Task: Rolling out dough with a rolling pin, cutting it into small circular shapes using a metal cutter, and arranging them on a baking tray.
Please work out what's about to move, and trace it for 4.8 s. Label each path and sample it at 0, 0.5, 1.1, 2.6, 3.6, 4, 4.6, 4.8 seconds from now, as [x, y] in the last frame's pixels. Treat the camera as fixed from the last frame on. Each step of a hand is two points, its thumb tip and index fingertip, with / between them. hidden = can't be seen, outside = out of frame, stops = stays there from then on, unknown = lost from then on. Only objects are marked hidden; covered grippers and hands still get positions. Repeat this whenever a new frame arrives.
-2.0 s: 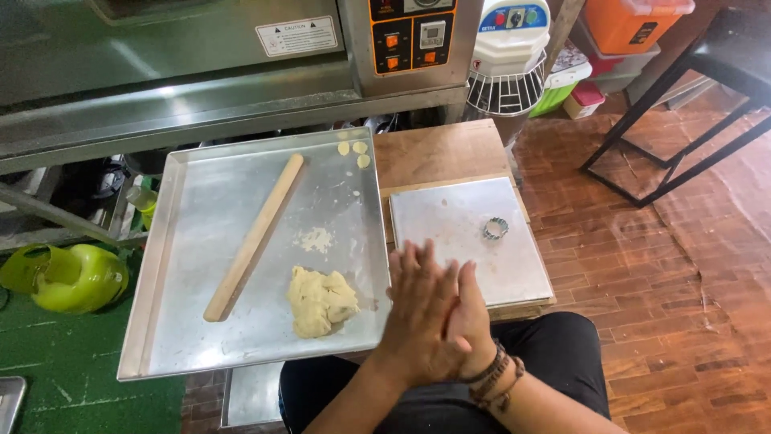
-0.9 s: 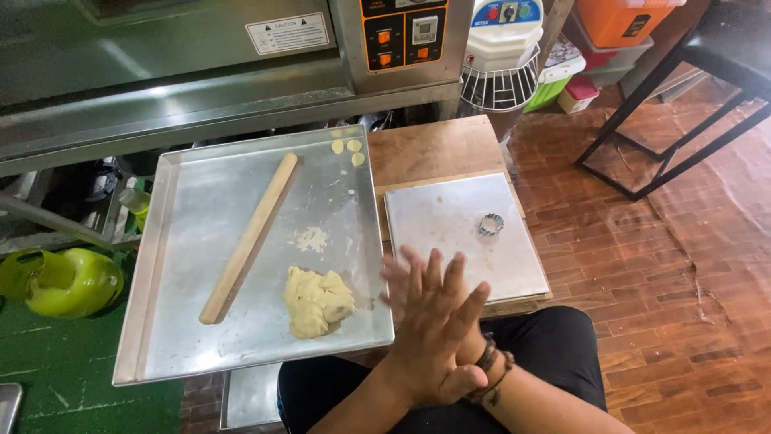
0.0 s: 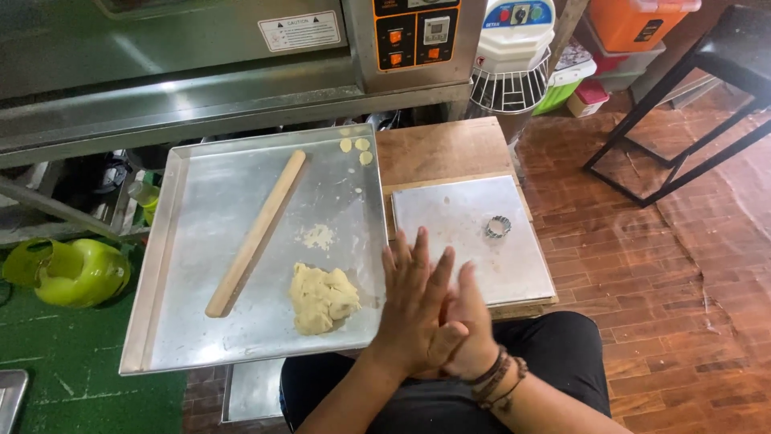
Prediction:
left hand: [468, 335]/[455, 256] [478, 368]/[477, 281] [466, 343]/[459, 266] [470, 361]/[473, 273] [468, 349]/[465, 266] [469, 346]/[465, 266] [425, 293]/[408, 228] [409, 283]/[384, 227]
right hand: [471, 316]/[447, 253] [468, 287]/[447, 246] [479, 286]/[457, 257] [477, 303]/[455, 284] [469, 309]/[447, 297] [427, 294]/[405, 285] [417, 298]/[397, 288] [410, 286]/[398, 277]

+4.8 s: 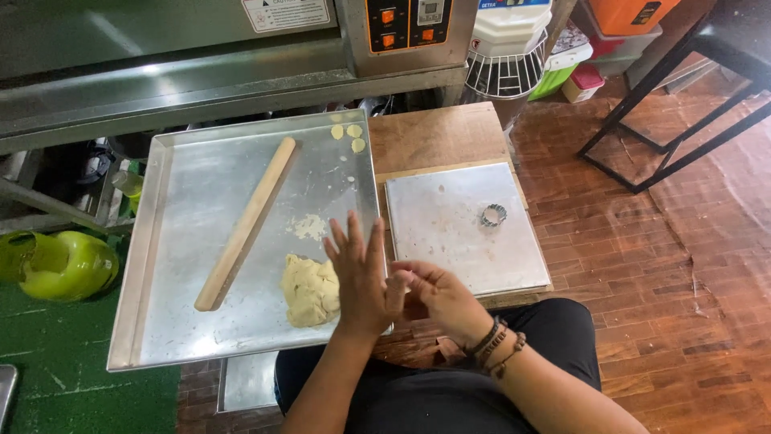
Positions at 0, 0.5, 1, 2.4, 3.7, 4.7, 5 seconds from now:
wooden rolling pin: [246, 224] [246, 224] [250, 221] [513, 234] [508, 217] [512, 215] [515, 231]
small piece of dough: [405, 276] [435, 249] [457, 228] stops
round fluted metal cutter: [493, 216] [493, 216] [488, 220] [481, 178] stops
left hand: [405, 276]/[379, 219] [281, 245]/[251, 228] [237, 269]/[223, 253] [436, 252]/[439, 243] [452, 243]/[440, 207] [458, 249]/[440, 213] [458, 275]/[444, 229]
right hand: [406, 278]/[393, 269] [452, 249]/[445, 227] [491, 231]/[484, 212] [523, 249]/[516, 236] [496, 229]/[498, 205] [497, 230]/[505, 207] [500, 263]/[513, 233]

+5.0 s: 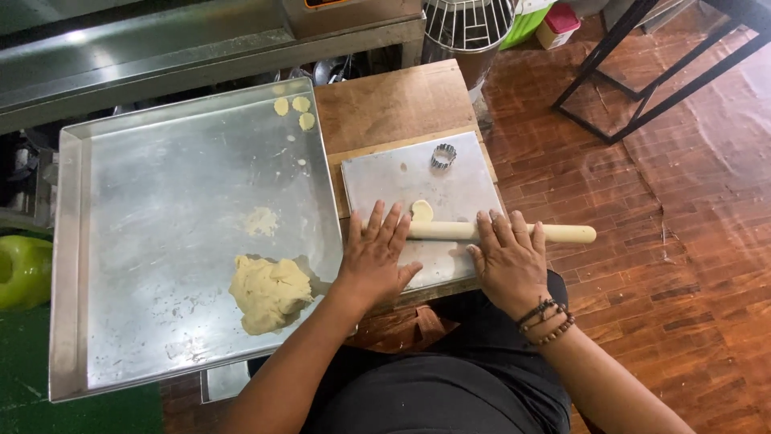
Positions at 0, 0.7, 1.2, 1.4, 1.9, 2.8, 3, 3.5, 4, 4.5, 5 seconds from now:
wooden rolling pin: [475, 231] [474, 219] [462, 215] [457, 200] [462, 209] [459, 209] [460, 211] [446, 199] [468, 240] [494, 257] [502, 249]
left hand: [423, 265]/[406, 216] [424, 231]/[405, 196] [422, 232]/[393, 197] [409, 202]/[385, 173] [426, 253]/[399, 214] [426, 257]/[401, 217] [432, 265]/[404, 223] [402, 213]/[383, 183] [401, 261]/[407, 233] [417, 231]/[421, 218] [416, 241]/[424, 199]
right hand: [468, 248]/[481, 214] [471, 222]/[476, 194] [459, 203]/[471, 173] [451, 171]/[467, 144] [462, 197]/[469, 169] [459, 196]/[468, 171] [464, 204]/[472, 176] [443, 173]/[454, 152] [473, 250]/[473, 229] [488, 270]/[490, 245] [479, 251]/[481, 219]

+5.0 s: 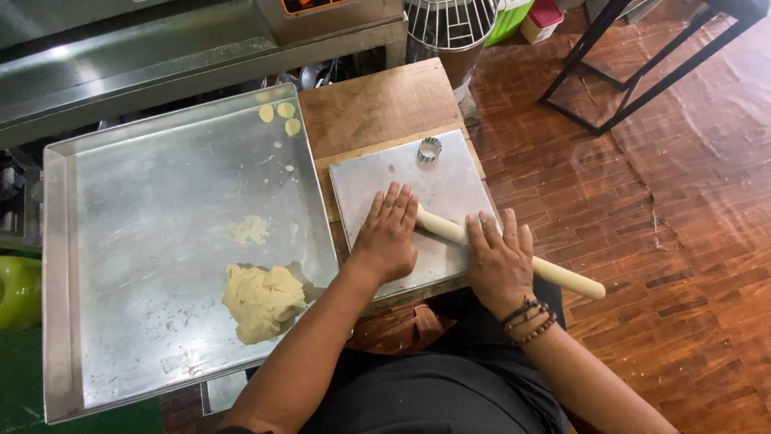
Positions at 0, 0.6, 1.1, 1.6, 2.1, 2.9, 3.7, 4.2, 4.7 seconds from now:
wooden rolling pin: [493, 245] [489, 242] [489, 228] [489, 230] [486, 240] [484, 240] [468, 196] [472, 208] [470, 202]
left hand: [407, 241]/[414, 199] [398, 253]/[414, 206] [410, 225]/[422, 182] [399, 232]/[419, 195] [393, 250]/[414, 212] [397, 264]/[412, 220] [393, 228]/[397, 180] [399, 259]/[400, 208] [397, 258]/[400, 203]
right hand: [470, 248]/[471, 216] [471, 255]/[471, 222] [466, 229]/[480, 198] [466, 235]/[474, 202] [456, 253]/[469, 219] [460, 255]/[468, 219] [444, 183]/[455, 158] [453, 213]/[451, 183] [449, 206]/[450, 180]

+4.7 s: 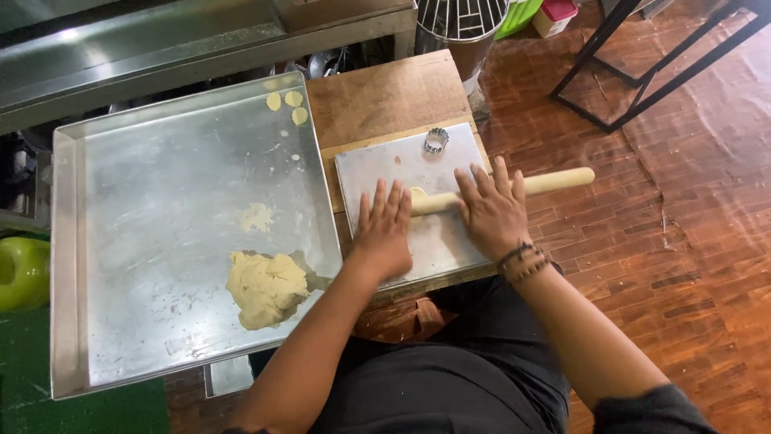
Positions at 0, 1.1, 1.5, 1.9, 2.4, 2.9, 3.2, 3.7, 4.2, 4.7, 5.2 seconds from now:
wooden rolling pin: [477, 195] [478, 202] [473, 178] [477, 200] [481, 202] [483, 232] [483, 213] [480, 196] [478, 226] [475, 224] [474, 198]
left hand: [401, 249]/[406, 194] [398, 268]/[407, 211] [422, 212]/[397, 167] [408, 267]/[407, 210] [408, 219]/[409, 176] [390, 266]/[402, 217] [402, 227]/[407, 181] [403, 196]/[409, 156] [392, 260]/[402, 213] [392, 249]/[402, 205] [395, 203]/[404, 163]
right hand: [455, 199]/[457, 173] [457, 218]/[459, 187] [442, 171]/[450, 144] [452, 215]/[454, 185] [454, 199]/[461, 171] [444, 255]/[455, 220] [448, 215]/[460, 185] [452, 176]/[462, 156] [454, 246]/[455, 212] [452, 236]/[455, 205] [447, 182]/[460, 158]

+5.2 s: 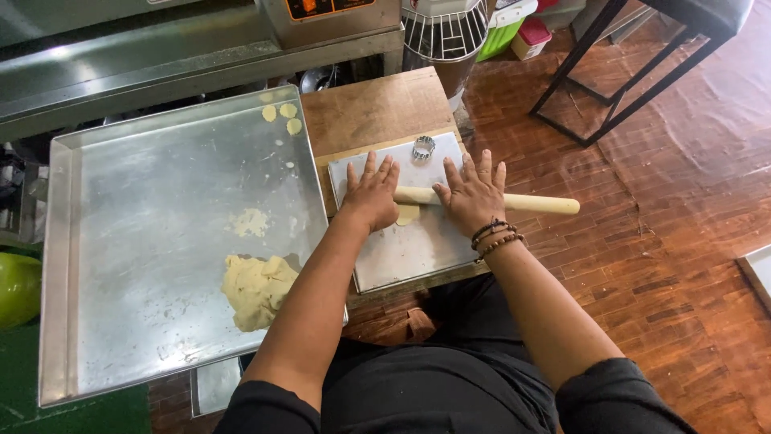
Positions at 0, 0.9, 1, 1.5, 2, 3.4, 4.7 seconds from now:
wooden rolling pin: [461, 200] [443, 233] [428, 223] [182, 239] [176, 263] stops
round fluted metal cutter: [423, 148] [423, 148] [423, 148] [422, 148] [407, 191] [406, 204] [407, 204]
left hand: [387, 205]/[395, 168] [390, 251]/[399, 220] [373, 247]/[379, 223] [178, 281]/[159, 268] [168, 297]/[153, 287] stops
right hand: [436, 185]/[448, 163] [423, 239]/[407, 234] [409, 229]/[397, 228] [424, 154]/[425, 135] [409, 203]/[413, 196] [415, 215]/[417, 189] [402, 215]/[406, 196]

